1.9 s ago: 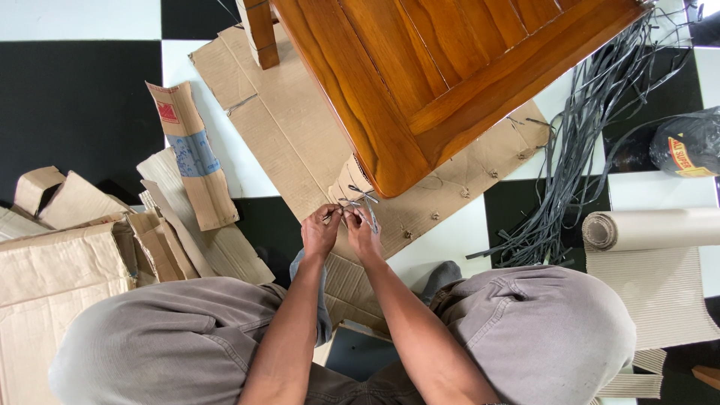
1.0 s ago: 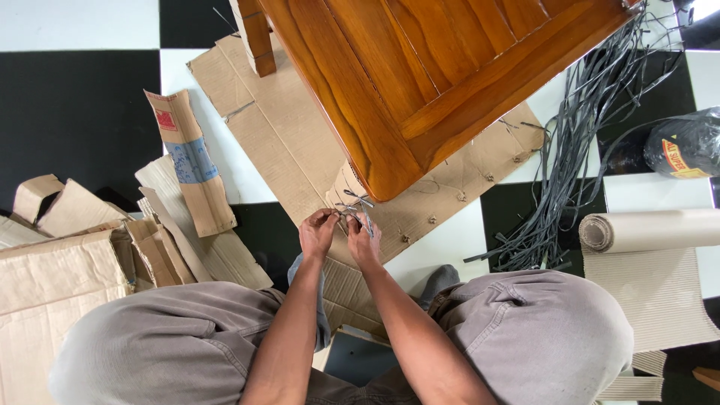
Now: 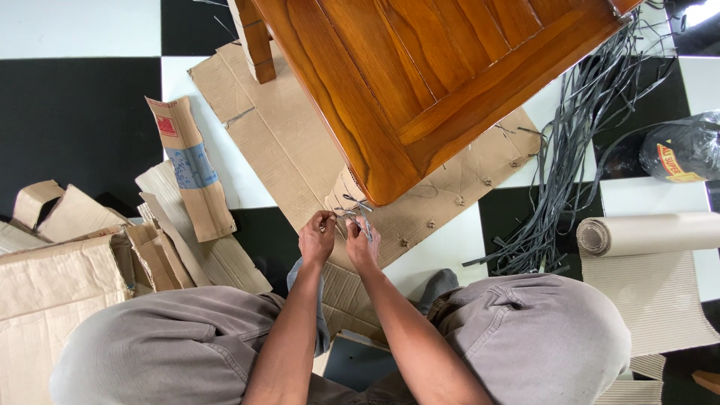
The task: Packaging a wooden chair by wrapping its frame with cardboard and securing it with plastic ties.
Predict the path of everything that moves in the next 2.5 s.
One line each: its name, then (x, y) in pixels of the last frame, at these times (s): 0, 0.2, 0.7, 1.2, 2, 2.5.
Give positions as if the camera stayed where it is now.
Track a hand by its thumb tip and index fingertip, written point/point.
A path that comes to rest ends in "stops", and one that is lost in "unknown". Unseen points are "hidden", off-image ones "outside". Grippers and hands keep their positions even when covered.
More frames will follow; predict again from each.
left hand: (332, 220)/(333, 217) (332, 219)/(333, 216) (337, 219)/(340, 222) (342, 219)/(342, 220) (314, 185)/(316, 183) (309, 137)/(334, 127)
right hand: (349, 222)/(351, 223) (348, 222)/(351, 221) (347, 224)/(349, 223) (348, 225)/(350, 224) (396, 187)/(395, 183) (410, 135)/(456, 105)

